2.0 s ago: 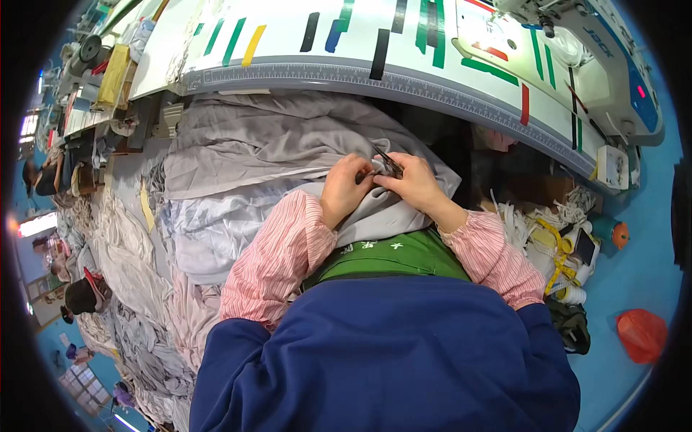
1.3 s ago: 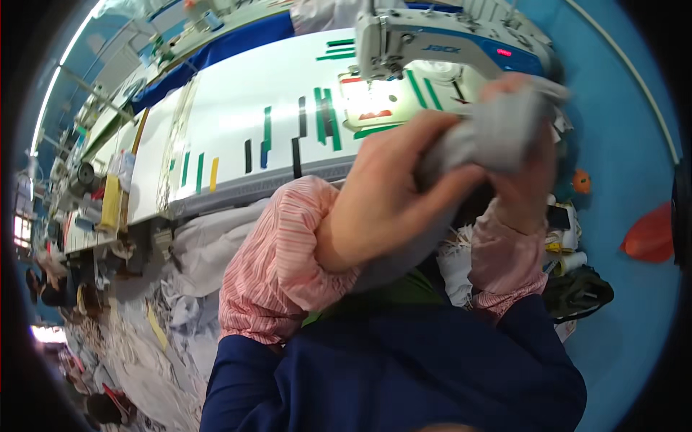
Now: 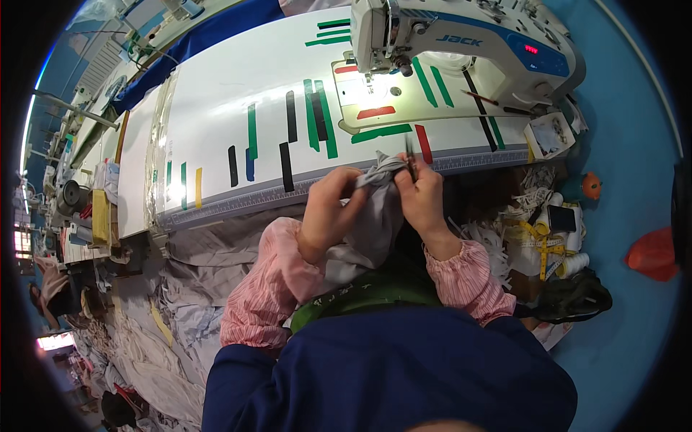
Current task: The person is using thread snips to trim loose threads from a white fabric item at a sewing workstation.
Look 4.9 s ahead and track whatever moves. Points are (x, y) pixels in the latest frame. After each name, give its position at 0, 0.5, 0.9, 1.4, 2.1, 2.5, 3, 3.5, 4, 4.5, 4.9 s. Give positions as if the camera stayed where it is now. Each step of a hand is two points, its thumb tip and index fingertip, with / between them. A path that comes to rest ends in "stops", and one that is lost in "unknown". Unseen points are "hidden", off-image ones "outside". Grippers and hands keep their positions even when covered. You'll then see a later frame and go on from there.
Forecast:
light gray fabric item: (365, 227) (359, 209) (344, 211) (335, 197) (349, 202) (345, 213) (339, 184) (339, 192) (329, 196) (319, 200) (322, 208)
black thread snips: (411, 162) (411, 141) (411, 147) (386, 117) (412, 128) (397, 134) (461, 123) (456, 150) (437, 152) (346, 192) (428, 150)
left hand: (364, 191)/(361, 180) (349, 169)/(349, 158) (319, 123)/(330, 121) (332, 66)/(356, 60) (303, 91)/(337, 94) (330, 99)/(333, 85) (267, 78)/(270, 74) (274, 114)/(284, 103) (277, 111)/(284, 105) (278, 110)/(284, 105) (274, 127)/(279, 125)
right hand: (396, 170)/(395, 162) (392, 150)/(391, 139) (392, 161)/(390, 140) (368, 138)/(361, 122) (394, 140)/(392, 141) (377, 147)/(377, 145) (441, 132)/(437, 128) (446, 156)/(448, 155) (425, 153)/(430, 149) (357, 194)/(348, 178) (414, 172)/(414, 167)

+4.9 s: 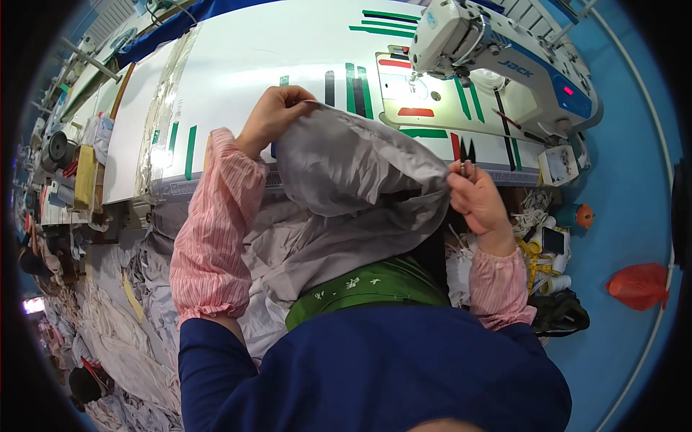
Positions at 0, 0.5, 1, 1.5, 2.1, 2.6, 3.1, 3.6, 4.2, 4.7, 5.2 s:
light gray fabric item: (351, 200) (355, 222) (355, 226) (356, 224) (329, 210) (274, 228) (298, 209) (321, 195) (325, 208) (315, 202) (269, 213)
black thread snips: (467, 160) (510, 145) (536, 136) (530, 135) (530, 82) (543, 81) (568, 117) (573, 143) (584, 151) (582, 148) (569, 85)
left hand: (309, 105)/(313, 104) (276, 128)/(278, 138) (273, 162)/(274, 165) (273, 159)/(269, 168) (184, 185)/(189, 181) (143, 194)/(145, 195) (188, 177)/(190, 175) (204, 140)/(208, 147) (222, 188)/(220, 187) (195, 175)/(197, 172) (55, 223)/(59, 206)
right hand: (450, 178)/(450, 173) (486, 170)/(487, 156) (517, 145)/(518, 149) (521, 143)/(516, 151) (524, 87)/(524, 99) (536, 87)/(534, 97) (561, 122)/(559, 128) (566, 141)/(565, 148) (582, 153)/(578, 153) (581, 151)/(578, 155) (583, 95)/(575, 88)

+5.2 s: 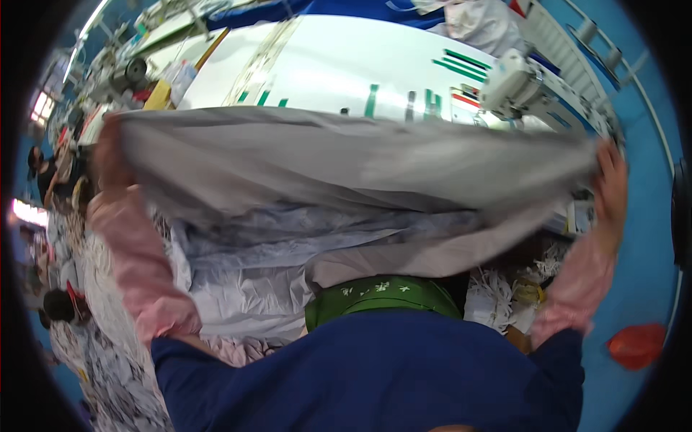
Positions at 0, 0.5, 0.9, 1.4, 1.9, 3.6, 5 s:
light gray fabric item: (362, 173) (397, 181) (461, 243) (456, 219) (441, 219) (436, 105) (392, 261)
black thread snips: (588, 130) outside (569, 179) (520, 209) (544, 244) (640, 198) (577, 266)
left hand: (102, 142)/(112, 130) (443, 336)/(433, 337) (503, 165)/(503, 159) (500, 165)/(499, 162) (449, 164)/(456, 162) unknown
right hand: (598, 137)/(593, 132) outside (559, 193)/(545, 196) (512, 209)/(499, 193) (532, 244)/(534, 239) (634, 205)/(631, 185) (566, 264)/(567, 257)

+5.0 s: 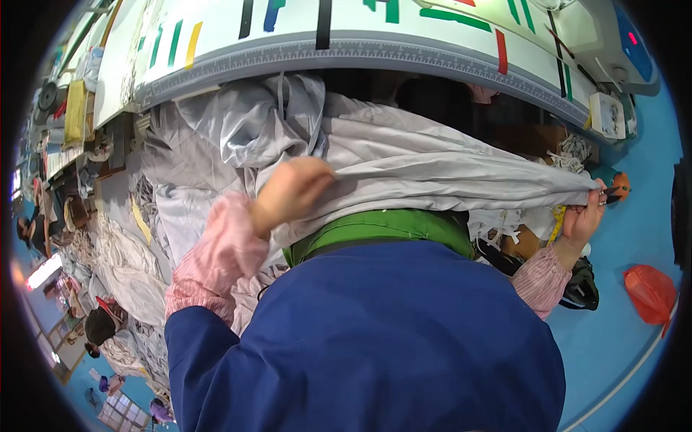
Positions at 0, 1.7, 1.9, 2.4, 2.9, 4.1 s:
light gray fabric item: (368, 162) (405, 44) (403, 57) (352, 75) (318, 139) (335, 136)
black thread snips: (609, 195) (564, 109) (567, 120) (523, 163) (454, 189) (441, 202)
left hand: (328, 181)/(329, 174) outside outside (173, 18)/(173, 15) (222, 196)/(221, 194) (346, 157)/(356, 152)
right hand: (597, 188)/(598, 179) (549, 111)/(549, 111) (555, 119)/(553, 115) (515, 151)/(519, 146) (460, 180)/(455, 176) (449, 188)/(447, 182)

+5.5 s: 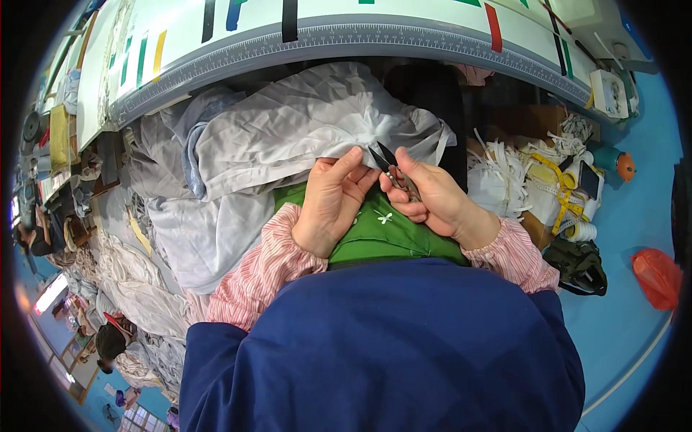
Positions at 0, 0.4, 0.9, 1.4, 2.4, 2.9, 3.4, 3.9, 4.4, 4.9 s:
black thread snips: (394, 170) (395, 170) (396, 170) (396, 162) (400, 172) (394, 169) (395, 169) (395, 168) (396, 168) (405, 159)
left hand: (355, 148)/(360, 153) (356, 149)/(361, 156) (356, 152)/(359, 160) (358, 153)/(363, 149) (357, 149)/(363, 145) (359, 150)/(366, 146) (358, 150)/(367, 146) (358, 150)/(366, 144) (367, 152)/(375, 146) (376, 150)/(378, 139)

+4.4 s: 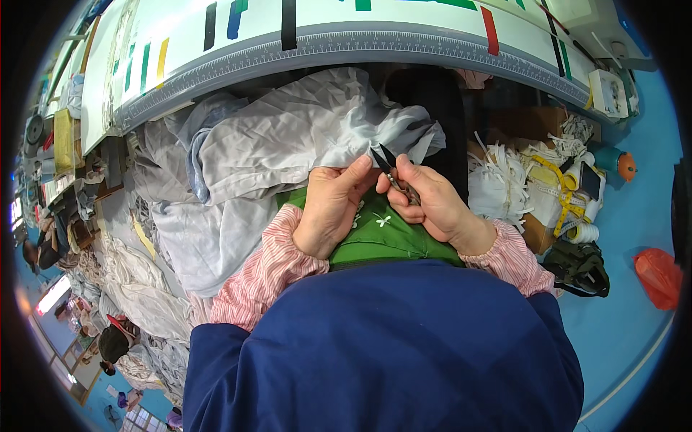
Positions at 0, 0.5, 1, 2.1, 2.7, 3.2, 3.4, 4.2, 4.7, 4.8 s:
black thread snips: (394, 173) (402, 164) (431, 158) (412, 146) (418, 193) (425, 165) (402, 178) (397, 176) stops
left hand: (365, 157)/(373, 152) (374, 156)/(376, 145) (371, 160)/(373, 144) (373, 163)/(372, 150) (314, 143)/(333, 136) (361, 157)/(363, 144) (362, 157)/(363, 142) unknown
right hand: (405, 154)/(384, 190) (413, 147)/(401, 190) (442, 143)/(444, 201) (413, 143)/(420, 133) (414, 168)/(410, 158) (407, 171)/(401, 168) (410, 161)/(392, 196) unknown

